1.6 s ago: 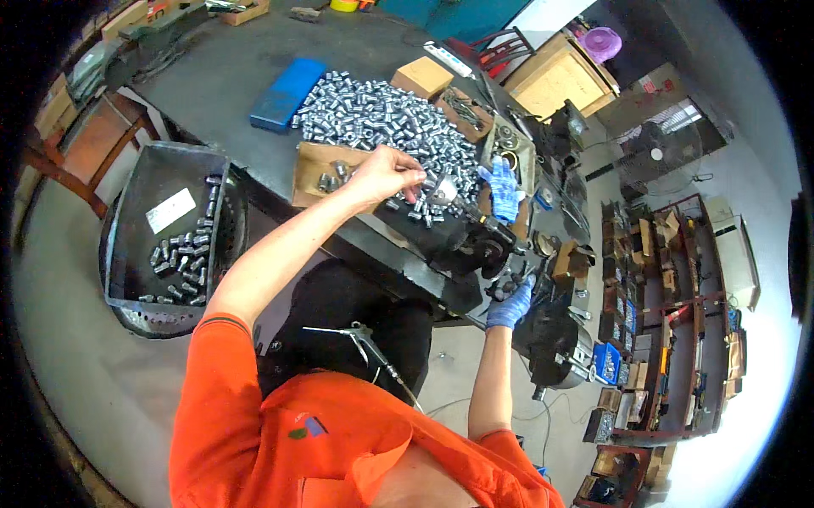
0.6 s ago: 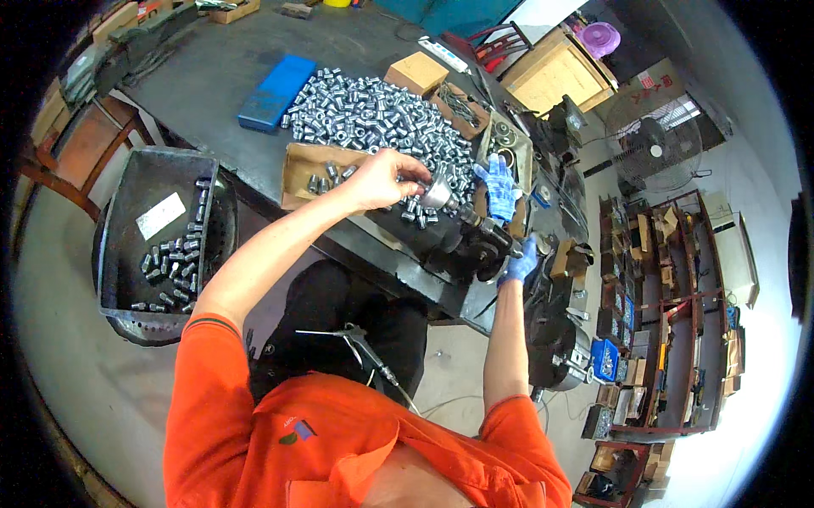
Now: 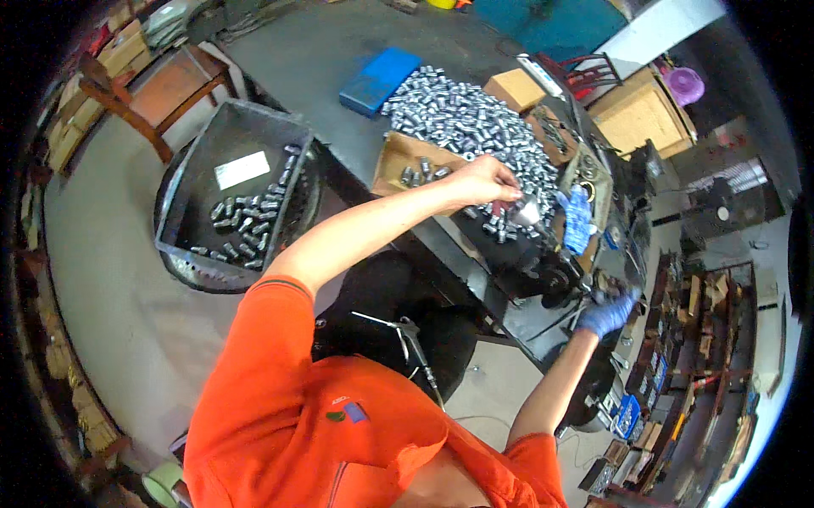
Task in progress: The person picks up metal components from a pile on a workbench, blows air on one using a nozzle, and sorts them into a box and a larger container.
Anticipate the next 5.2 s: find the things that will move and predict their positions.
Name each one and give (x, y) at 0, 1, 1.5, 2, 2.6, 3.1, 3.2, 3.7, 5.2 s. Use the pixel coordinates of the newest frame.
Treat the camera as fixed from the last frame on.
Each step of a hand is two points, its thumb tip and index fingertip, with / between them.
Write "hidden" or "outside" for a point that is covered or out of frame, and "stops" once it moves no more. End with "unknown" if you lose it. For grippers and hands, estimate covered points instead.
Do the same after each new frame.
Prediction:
black hand crank: (605, 293) (572, 322) (561, 314) (563, 320) (577, 325) (580, 287) (568, 298) (560, 307) (566, 320)
small steel fitting: hidden hidden (215, 210) (487, 198) (514, 200) (514, 199) (513, 199) (514, 200) hidden
left hand: (517, 196)/(517, 198) (281, 166)/(280, 153) (205, 215)/(205, 208) (481, 187)/(479, 189) (514, 201)/(517, 198) (515, 200)/(517, 196) (513, 200)/(515, 196) (510, 203)/(515, 197) (276, 164)/(272, 159)
right hand: (634, 290)/(623, 280) (602, 320)/(591, 311) (590, 311)/(578, 305) (591, 316)/(575, 312) (608, 319)/(592, 315) (600, 276)/(586, 268) (585, 282)/(575, 273) (578, 297)/(571, 290) (593, 315)/(584, 304)

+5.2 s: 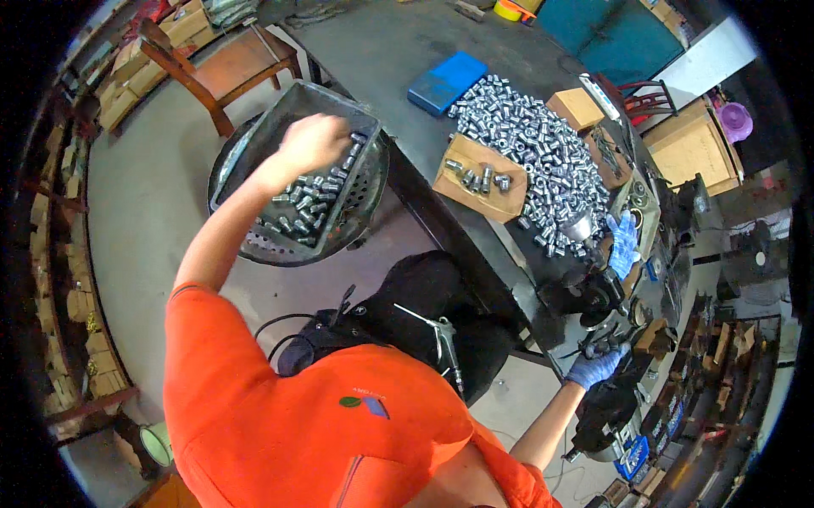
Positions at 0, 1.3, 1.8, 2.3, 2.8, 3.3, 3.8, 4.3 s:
black hand crank: (599, 344) (596, 341) (603, 347) (621, 347) (605, 321) (633, 309) (618, 317) (603, 347)
left hand: (345, 146)/(340, 141) (569, 209)/(568, 212) (571, 209)/(565, 217) (564, 216)/(571, 213) (565, 217)/(571, 212) (578, 211)/(564, 219) (570, 202)/(556, 207) (335, 159)/(333, 147)
right hand: (625, 343)/(618, 332) (620, 342)/(606, 334) (630, 344)/(616, 337) (653, 342)/(637, 334) (621, 312)/(614, 304) (659, 309)/(652, 301) (634, 309)/(627, 301) (629, 344)/(619, 335)

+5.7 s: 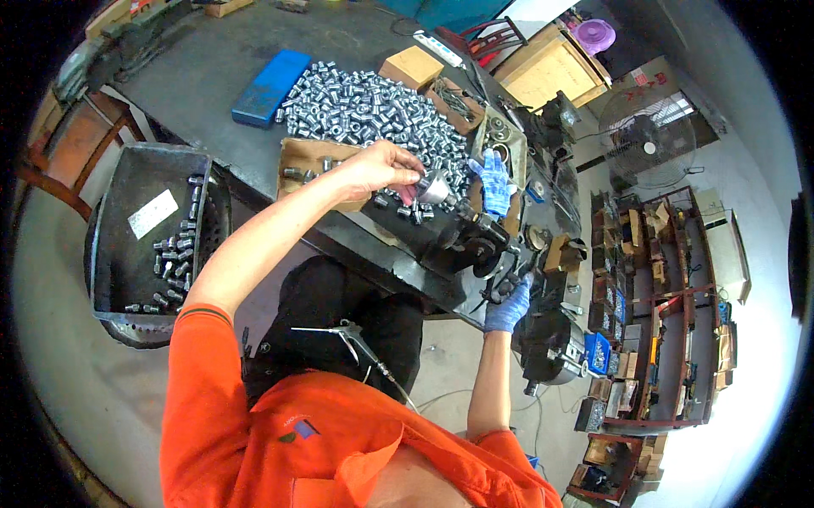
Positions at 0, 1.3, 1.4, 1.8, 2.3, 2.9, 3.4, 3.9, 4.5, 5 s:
black hand crank: (505, 284) (499, 272) (498, 270) (542, 255) (526, 243) (504, 283) (498, 282) (500, 283) (502, 287) (530, 238)
small steel fitting: (421, 180) (422, 179) (420, 178) (424, 179) (394, 164) hidden hidden hidden hidden hidden
small steel fitting: hidden hidden hidden hidden hidden hidden (154, 260) (264, 193) (421, 176) (422, 178)
left hand: (418, 176)/(425, 177) (419, 183)/(423, 177) (419, 182)/(423, 176) (423, 174)/(419, 179) (392, 168)/(390, 164) (156, 260)/(145, 256) (147, 268)/(142, 258) (259, 199)/(261, 189) (419, 177)/(423, 174) (423, 179)/(427, 176)
right hand: (531, 274)/(513, 274) (513, 259)/(504, 253) (513, 259)/(504, 254) (563, 241)/(552, 233) (544, 223)/(533, 221) (528, 271)/(517, 267) (525, 270)/(508, 271) (527, 272)/(509, 273) (534, 277)/(516, 276) (556, 227)/(541, 224)

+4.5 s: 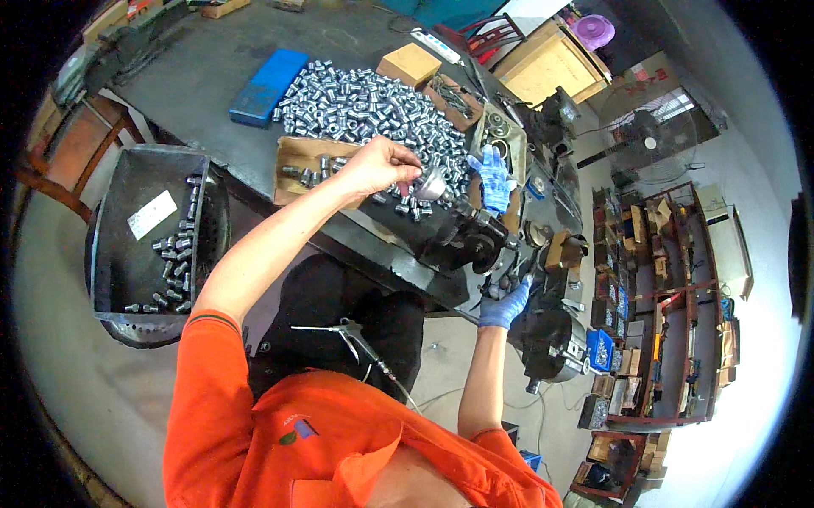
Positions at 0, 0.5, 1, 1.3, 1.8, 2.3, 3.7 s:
black hand crank: (502, 284) (530, 234) (510, 251) (538, 253) (523, 238) (510, 284) (504, 283)
small steel fitting: (418, 173) (419, 175) (422, 177) (415, 173) (367, 160) hidden hidden
left hand: (416, 173)/(420, 171) (420, 176)/(424, 173) (421, 174)/(423, 175) (417, 167)/(417, 173) (373, 165)/(373, 157) (159, 227)/(159, 216) (418, 171)/(418, 172)
right hand: (535, 274)/(516, 273) (556, 223)/(541, 220) (523, 233)/(509, 228) (569, 242)/(556, 234) (542, 225)/(529, 221) (536, 273)/(525, 266) (532, 272)/(515, 273)

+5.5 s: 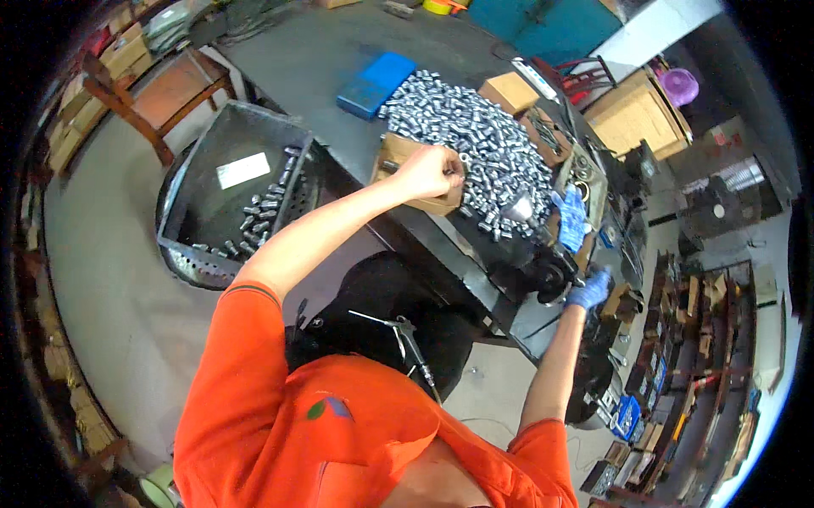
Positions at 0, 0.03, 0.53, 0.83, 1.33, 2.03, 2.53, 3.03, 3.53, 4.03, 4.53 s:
black hand crank: (585, 278) (590, 278) (560, 313) (558, 314) (554, 316) (557, 315) (595, 300) (564, 296) (599, 292) (579, 281) (568, 323)
small steel fitting: hidden hidden hidden hidden (245, 191) (505, 194) (504, 197) (505, 198) (506, 196) (474, 174) hidden
left hand: (459, 181)/(456, 169) (450, 180)/(449, 165) (246, 198)/(244, 193) (256, 194)/(254, 197) (249, 198)/(244, 188) (504, 192)/(502, 195) (502, 193)/(506, 192) (504, 197)/(506, 196) (513, 186)/(509, 194) (484, 182)/(482, 180) (252, 208)/(246, 202)
right hand: (606, 267)/(595, 264) (612, 269)/(602, 264) (581, 308)/(569, 304) (583, 307)/(570, 304) (583, 308)/(567, 304) (582, 310)/(567, 306) (627, 289)/(608, 284) (574, 279)/(565, 271) (627, 283)/(616, 275) (597, 271)/(588, 267) (595, 312)/(582, 305)

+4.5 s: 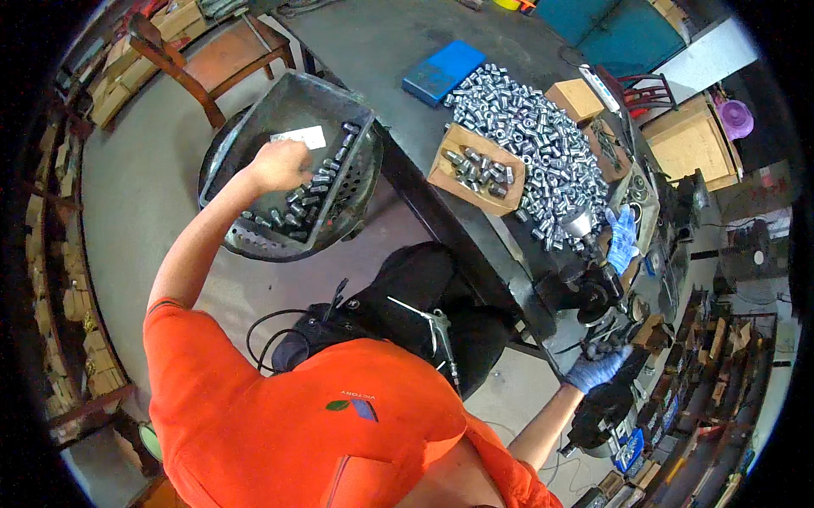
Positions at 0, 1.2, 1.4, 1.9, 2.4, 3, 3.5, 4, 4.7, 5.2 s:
black hand crank: (602, 348) (591, 336) (590, 337) (638, 321) (602, 318) (610, 343) (633, 314) (592, 333) stops
small steel fitting: hidden (566, 209) (568, 209) (569, 208) (568, 210) (565, 207) (509, 175) hidden hidden hidden
small steel fitting: hidden hidden hidden hidden hidden hidden hidden hidden (390, 167) (571, 206)
left hand: (309, 176)/(304, 170) (563, 201)/(564, 200) (565, 207)/(568, 203) (566, 209)/(570, 206) (567, 212)/(569, 208) (567, 203)/(562, 206) (511, 177)/(517, 168) (278, 203)/(286, 190) (383, 168)/(385, 165) (569, 205)/(568, 209)
right hand: (630, 342)/(619, 333) (616, 336)/(603, 329) (618, 337)/(603, 330) (666, 320)/(655, 311) (614, 303)/(607, 291) (636, 339)/(626, 329) (663, 307)/(654, 298) (618, 328)/(614, 316) (619, 332)/(603, 323) (617, 340)/(605, 329)

